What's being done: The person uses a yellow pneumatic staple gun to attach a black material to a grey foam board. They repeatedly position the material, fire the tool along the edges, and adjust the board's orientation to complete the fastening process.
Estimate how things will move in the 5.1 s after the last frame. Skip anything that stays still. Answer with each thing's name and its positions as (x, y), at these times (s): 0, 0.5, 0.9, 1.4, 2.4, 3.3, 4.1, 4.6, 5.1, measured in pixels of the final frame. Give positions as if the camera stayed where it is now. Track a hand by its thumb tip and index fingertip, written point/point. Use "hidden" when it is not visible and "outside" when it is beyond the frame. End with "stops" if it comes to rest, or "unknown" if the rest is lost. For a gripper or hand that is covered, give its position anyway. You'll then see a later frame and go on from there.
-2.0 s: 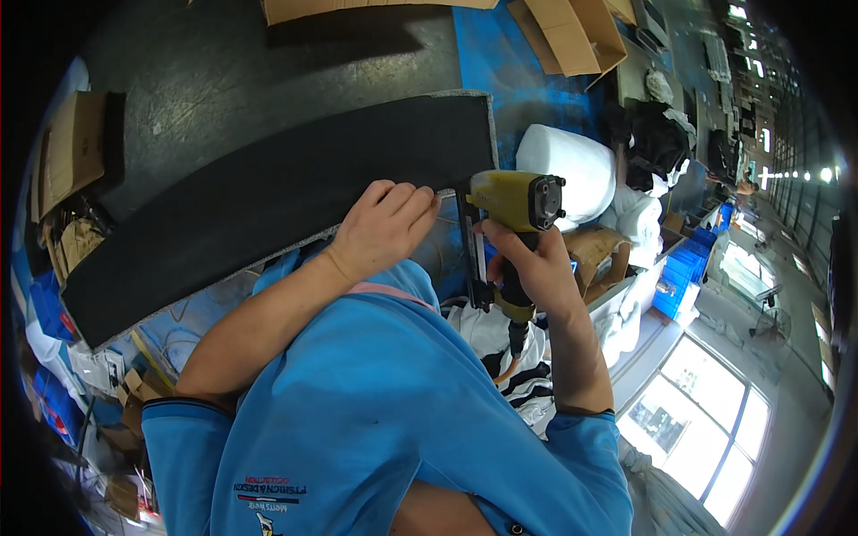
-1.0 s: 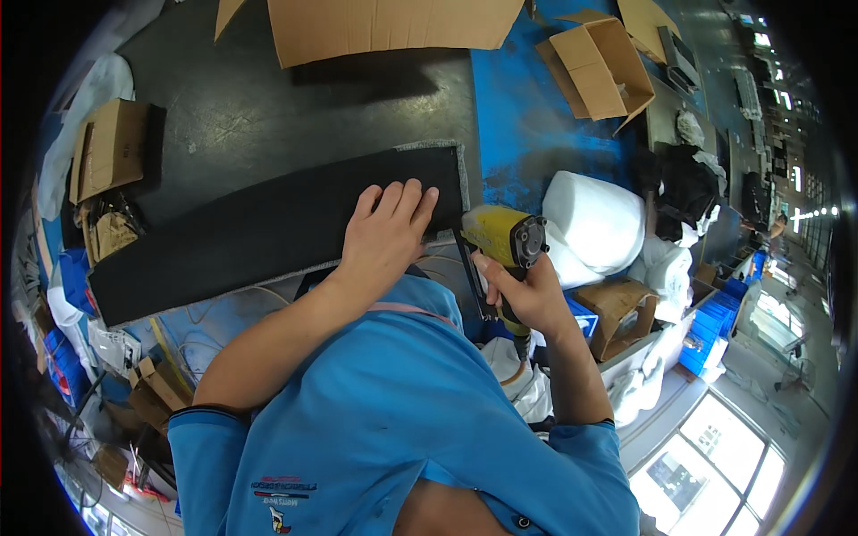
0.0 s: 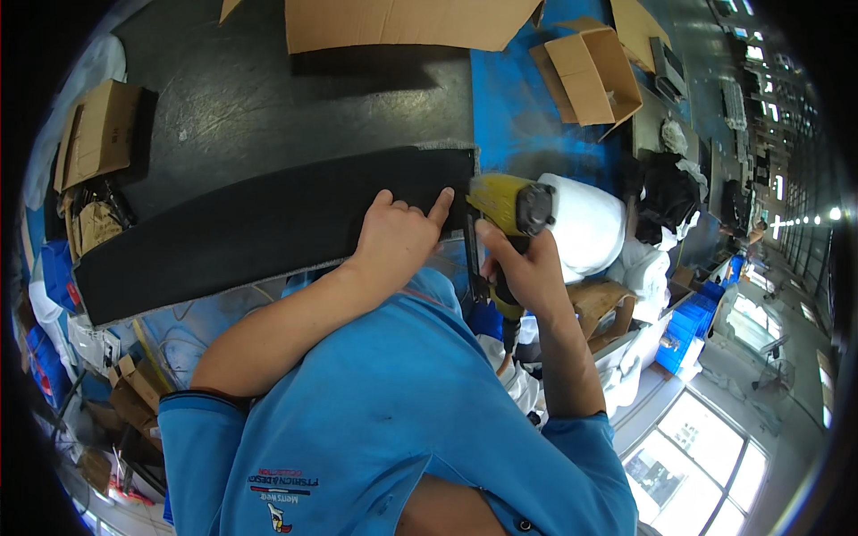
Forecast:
yellow pneumatic staple gun: (507, 217) (498, 233) (496, 237) (501, 241) (294, 330) (245, 335) (342, 307) (487, 240) (507, 181)
grey board with black fabric: (284, 225) (284, 223) (264, 234) (224, 240) (223, 233) (209, 239) (276, 246) (295, 243) (305, 234)
left hand: (431, 250)/(445, 194) (421, 250)/(439, 199) (211, 293)/(203, 255) (196, 297)/(208, 276) (213, 300)/(234, 278) (207, 314)/(215, 305) (101, 277)/(128, 271) (286, 200)/(301, 189) (299, 205)/(316, 187)
right hand: (479, 230)/(477, 235) (474, 248)/(474, 254) (476, 254)/(474, 247) (480, 236)/(479, 233) (271, 341)/(281, 334) (225, 350)/(234, 351) (312, 307)/(319, 294) (453, 245)/(461, 253) (482, 190)/(484, 195)

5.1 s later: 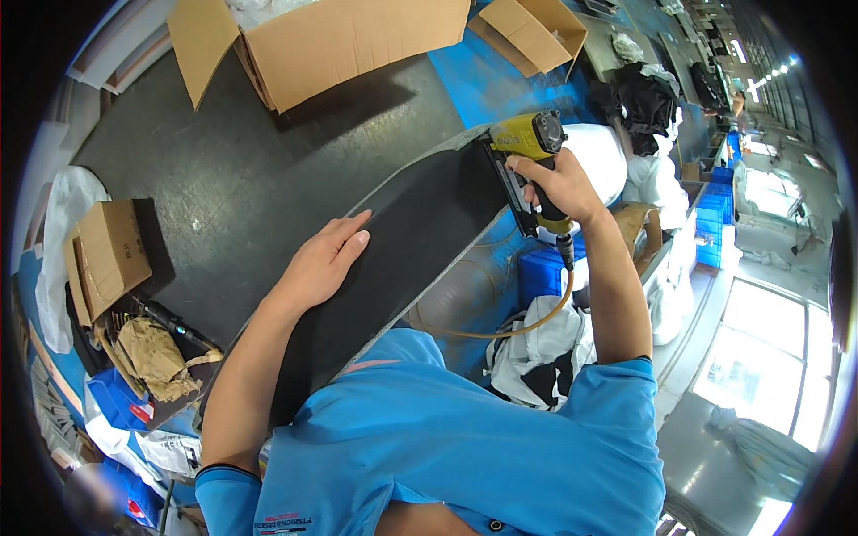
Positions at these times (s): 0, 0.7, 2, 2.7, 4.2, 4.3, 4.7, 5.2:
yellow pneumatic staple gun: (527, 147) (518, 159) (445, 238) (376, 304) (299, 386) (287, 399) (279, 411) (481, 349)
grey board with black fabric: (375, 257) (369, 263) (349, 277) (315, 299) (274, 348) (270, 353) (268, 353) (324, 325)
left hand: (363, 233)/(366, 214) (365, 235)/(367, 214) (335, 272)/(336, 248) (284, 332)/(283, 305) (230, 392)/(225, 372) (226, 392)/(224, 373) (221, 392)/(222, 375) (271, 360)/(254, 325)
right hand: (512, 162)/(512, 166) (500, 180)/(500, 173) (423, 259)/(428, 262) (355, 333)/(364, 326) (285, 405)/(296, 401) (276, 417)/(284, 414) (270, 429)/(276, 415) (453, 359)/(463, 357)

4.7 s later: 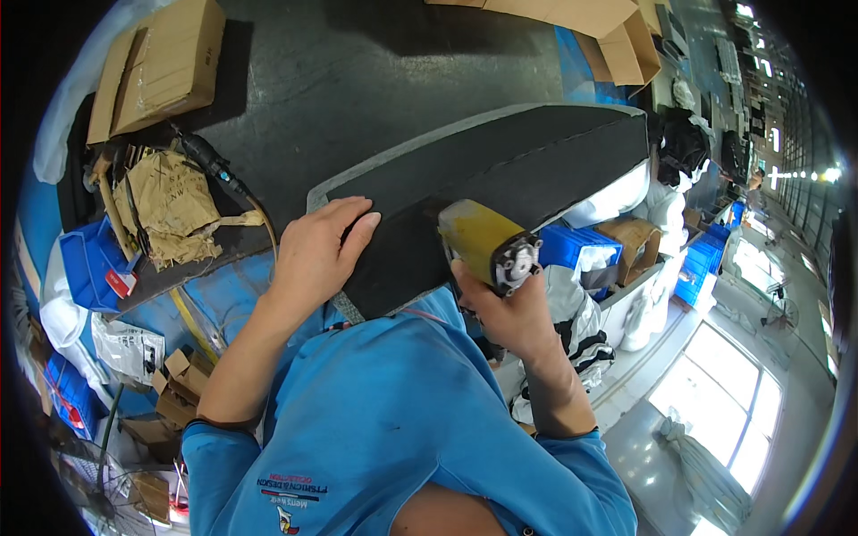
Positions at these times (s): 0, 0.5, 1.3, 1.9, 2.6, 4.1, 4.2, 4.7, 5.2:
yellow pneumatic staple gun: (484, 248) (628, 246) (648, 190) (637, 202) (612, 224) (572, 256) (574, 256) (547, 270) (514, 297)
grey board with black fabric: (485, 184) (510, 178) (518, 166) (516, 165) (512, 168) (497, 181) (496, 180) (498, 178) (496, 187)
left hand: (370, 219)/(363, 204) (470, 196)/(474, 152) (560, 189)/(569, 124) (561, 191)/(571, 125) (553, 166)/(569, 125) (454, 253)/(460, 163) (453, 253)/(460, 163) (452, 253)/(459, 161) (404, 274)/(425, 178)
right hand: (460, 270)/(462, 257) (613, 246)/(608, 251) (641, 197)/(635, 200) (630, 211)/(624, 212) (606, 239)/(601, 232) (555, 269)/(552, 268) (554, 269)/(552, 266) (530, 287)/(527, 286) (494, 320)/(494, 309)

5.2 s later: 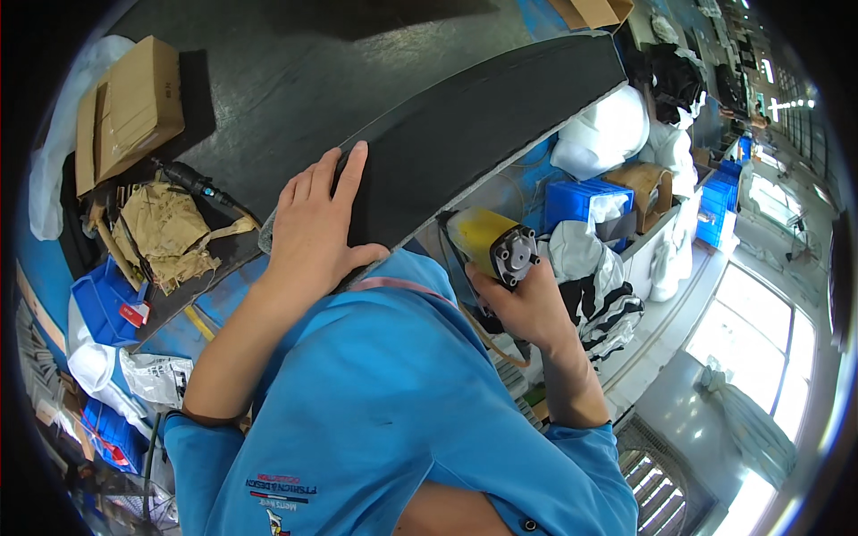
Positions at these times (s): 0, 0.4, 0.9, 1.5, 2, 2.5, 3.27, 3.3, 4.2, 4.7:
yellow pneumatic staple gun: (491, 247) (474, 255) (518, 259) (603, 165) (607, 86) (593, 108) (571, 143) (564, 142) (507, 235) (469, 215)
grey board with black fabric: (463, 139) (463, 137) (457, 142) (455, 133) (460, 164) (415, 162) (394, 100) stops
left hand: (372, 244)/(363, 140) (377, 248)/(363, 145) (330, 233)/(318, 164) (244, 226)/(262, 197) (283, 302)/(303, 279) (261, 290)/(272, 278) (382, 283)/(378, 279) (380, 275)/(373, 269) (351, 239)/(340, 207) (352, 230)/(341, 201)
right hand: (471, 275)/(472, 265) (453, 284)/(455, 274) (491, 275)/(495, 265) (597, 159)/(593, 167) (599, 89)/(595, 88) (578, 188)/(564, 180) (566, 145)/(566, 148) (557, 148)/(558, 152) (499, 246)/(502, 249) (467, 230)/(473, 221)

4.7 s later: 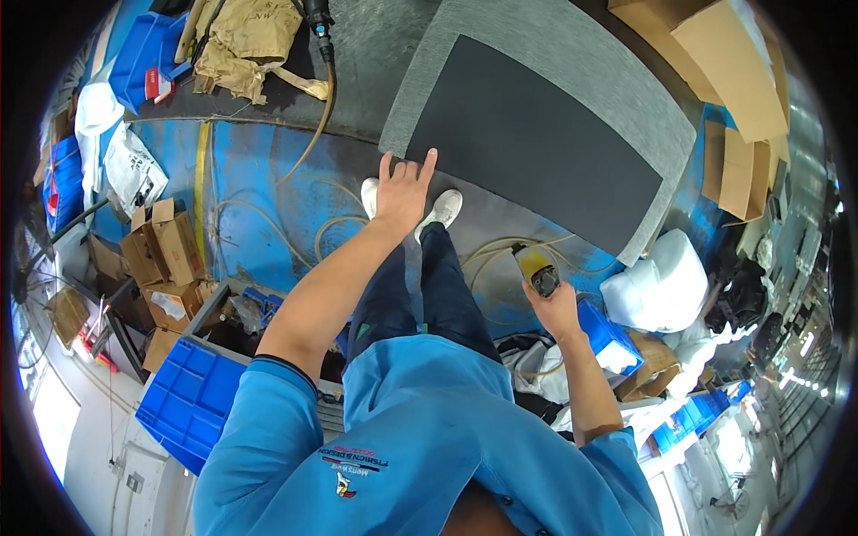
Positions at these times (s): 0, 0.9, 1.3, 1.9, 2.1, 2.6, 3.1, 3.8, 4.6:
yellow pneumatic staple gun: (536, 271) (478, 170) (478, 171) (464, 166) (480, 169) (481, 187) (456, 161) (441, 160) (542, 261)
left hand: (414, 187)/(431, 150) (423, 192)/(442, 154) (425, 193)/(443, 155) (431, 197)/(442, 165) (417, 192)/(429, 152) (407, 192)/(422, 146) (408, 191)/(424, 146) (419, 201)/(427, 159) (469, 101)/(481, 75)
right hand: (524, 283)/(533, 280) (477, 190)/(471, 150) (478, 190)/(471, 152) (463, 184)/(462, 150) (470, 187)/(474, 155) (470, 207)/(477, 175) (454, 181)/(451, 143) (439, 175)/(440, 144) (526, 272)/(534, 271)

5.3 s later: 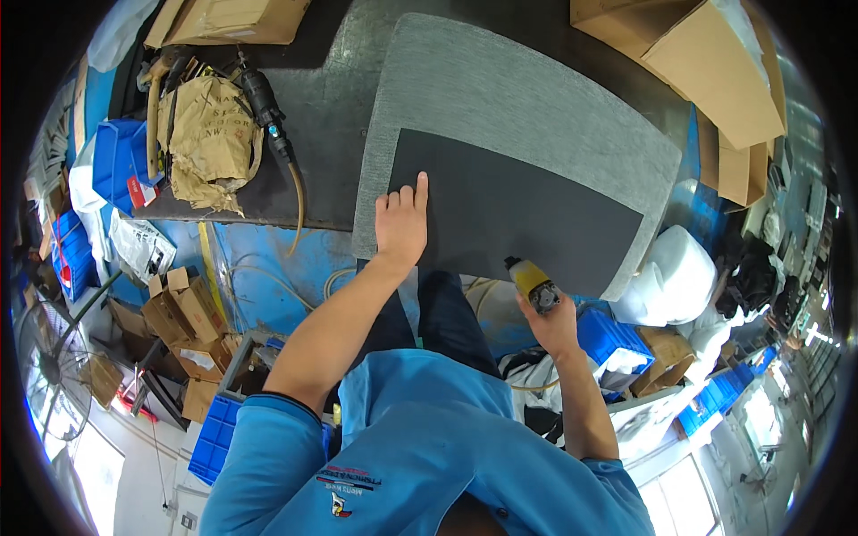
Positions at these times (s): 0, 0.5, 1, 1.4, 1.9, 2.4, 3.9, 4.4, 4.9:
yellow pneumatic staple gun: (534, 285) (509, 228) (471, 181) (468, 184) (469, 182) (456, 181) (478, 159) (462, 157) (507, 180)
left hand: (415, 211)/(423, 170) (419, 209)/(431, 168) (423, 206)/(434, 168) (422, 204)/(435, 169) (424, 205)/(435, 167) (429, 208)/(432, 195) (426, 194)/(439, 149) (428, 195)/(440, 154) (428, 191)/(438, 139)
right hand: (521, 299)/(532, 273) (508, 246)/(505, 202) (475, 199)/(465, 160) (476, 200)/(461, 162) (473, 197)/(462, 161) (460, 198)/(450, 160) (480, 179)/(474, 145) (466, 173)/(461, 140) (500, 198)/(504, 164)

